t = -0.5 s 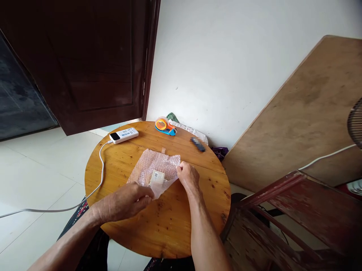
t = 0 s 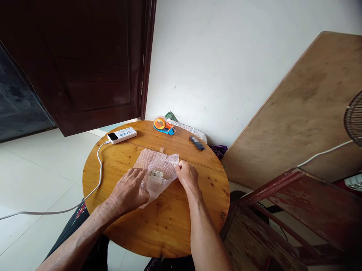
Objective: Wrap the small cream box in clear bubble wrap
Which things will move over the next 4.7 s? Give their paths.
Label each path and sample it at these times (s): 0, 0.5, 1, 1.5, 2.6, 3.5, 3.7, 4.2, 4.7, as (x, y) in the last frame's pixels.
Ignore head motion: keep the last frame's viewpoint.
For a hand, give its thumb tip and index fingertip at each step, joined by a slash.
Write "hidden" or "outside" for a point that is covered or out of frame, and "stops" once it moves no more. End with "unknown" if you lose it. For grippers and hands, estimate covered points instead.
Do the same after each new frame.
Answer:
clear pinkish bubble wrap sheet: (155, 174) (157, 185) (157, 183) (159, 181) (155, 179) (156, 179) (155, 177) (158, 179) (158, 179)
small cream box: (156, 177) (156, 177) (186, 172) (196, 175) (196, 175) (196, 177) (184, 167) (157, 170) (155, 170)
left hand: (145, 192)/(148, 172) (156, 216)/(157, 172) (156, 217)/(159, 178) (160, 211)/(163, 177) (166, 206)/(170, 186) (166, 208)/(170, 186) (162, 192)/(167, 169) (142, 165)/(144, 155) (145, 169)/(146, 158)
right hand: (178, 165)/(177, 169) (163, 170)/(162, 165) (181, 176)/(183, 169) (174, 174)/(169, 168) (170, 167)/(167, 161) (195, 177)/(199, 171) (183, 170)/(187, 163) (159, 177)/(159, 162) (159, 177)/(157, 166)

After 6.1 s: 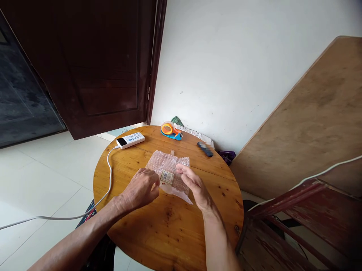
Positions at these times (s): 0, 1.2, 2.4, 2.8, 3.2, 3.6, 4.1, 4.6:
clear pinkish bubble wrap sheet: (169, 174) (170, 178) (161, 173) (163, 173) (169, 169) (175, 178) stops
left hand: (154, 187)/(158, 189) (162, 179)/(163, 176) (147, 177)/(142, 173) (152, 180)/(152, 181) (163, 182)/(165, 185) (161, 188)/(164, 191) (165, 186)/(172, 182) (166, 187)/(171, 186)
right hand: (180, 177)/(175, 166) (176, 181)/(177, 179) (167, 186)/(161, 183) (167, 186)/(161, 183) (168, 186)/(165, 179) (182, 186)/(181, 183) (184, 188)/(188, 196) (181, 184)/(182, 178)

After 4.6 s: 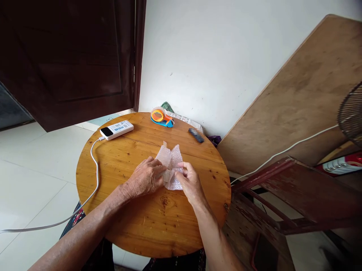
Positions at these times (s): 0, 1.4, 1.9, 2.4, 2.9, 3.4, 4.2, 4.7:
clear pinkish bubble wrap sheet: (170, 166) (163, 165) (164, 165) (165, 161) (165, 176) (163, 174) stops
left hand: (161, 176)/(166, 174) (159, 174)/(163, 166) (160, 174)/(165, 170) (159, 175)/(165, 168) (162, 174)/(161, 166) (161, 179)/(163, 170) (164, 170)/(158, 153) (164, 172)/(158, 153)
right hand: (176, 172)/(177, 166) (171, 177)/(170, 154) (168, 162)/(172, 155) (165, 159)/(167, 160) (167, 178)/(163, 176) (166, 173)/(164, 171) (162, 165)/(162, 170) (168, 163)/(163, 160)

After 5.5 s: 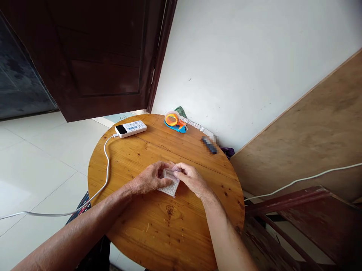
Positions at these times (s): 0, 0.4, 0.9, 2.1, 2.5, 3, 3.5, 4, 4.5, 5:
left hand: (170, 181)/(171, 169) (170, 182)/(172, 170) (170, 183)/(174, 171) (171, 174)/(169, 159) (167, 173)/(167, 165) (166, 179)/(168, 169) (165, 178)/(170, 170) (164, 178)/(169, 176) (165, 179)/(169, 176) (159, 166)/(161, 165)
right hand: (174, 173)/(171, 170) (172, 169)/(171, 173) (168, 169)/(172, 158) (173, 168)/(174, 156) (175, 166)/(173, 156) (179, 169)/(175, 162) (178, 175)/(171, 167) (180, 173)/(171, 172) (179, 174)/(171, 173) (187, 168)/(182, 171)

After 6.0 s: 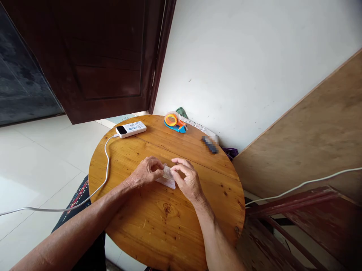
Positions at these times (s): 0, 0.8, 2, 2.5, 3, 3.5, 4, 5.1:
clear pinkish bubble wrap sheet: (167, 177) (175, 179) (172, 172) (175, 169) (170, 168) (171, 169) (165, 184) (166, 185)
small cream box: hidden (166, 186) hidden (169, 179) stops
left hand: (161, 172)/(163, 171) (171, 175)/(172, 166) (167, 175)/(168, 163) (162, 170)/(163, 168) (153, 161)/(156, 152) (154, 174)/(160, 174) (157, 242)/(160, 251) (167, 208)/(165, 168)
right hand: (174, 170)/(171, 172) (196, 156)/(194, 160) (181, 168)/(181, 167) (188, 167)/(187, 160) (189, 170)/(194, 158) (190, 170)/(192, 160) (191, 169)/(192, 160) (172, 184)/(168, 172)

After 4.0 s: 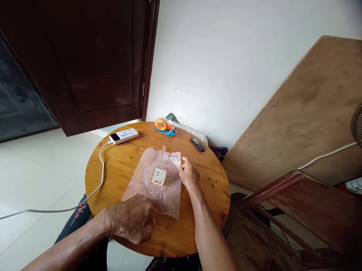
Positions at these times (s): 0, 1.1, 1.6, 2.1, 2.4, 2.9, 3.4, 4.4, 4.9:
clear pinkish bubble wrap sheet: (157, 181) (158, 182) (153, 177) (155, 168) (159, 181) (159, 181) (154, 180) (156, 180) (157, 173)
small cream box: (159, 177) (162, 176) (196, 177) (197, 176) (197, 176) (197, 176) (197, 176) (171, 167) (167, 170)
left hand: (151, 230)/(153, 237) (160, 204)/(157, 168) (158, 200)/(159, 176) (171, 184)/(170, 176) (162, 209)/(163, 178) (152, 207)/(158, 180) (175, 204)/(174, 181) (175, 205)/(176, 179) (148, 190)/(154, 171)
right hand: (181, 167)/(182, 159) (163, 181)/(159, 171) (194, 173)/(195, 163) (129, 179)/(135, 181) (167, 172)/(167, 167) (171, 173)/(172, 168) (180, 170)/(175, 161) (166, 166)/(169, 158) (168, 176)/(166, 164)

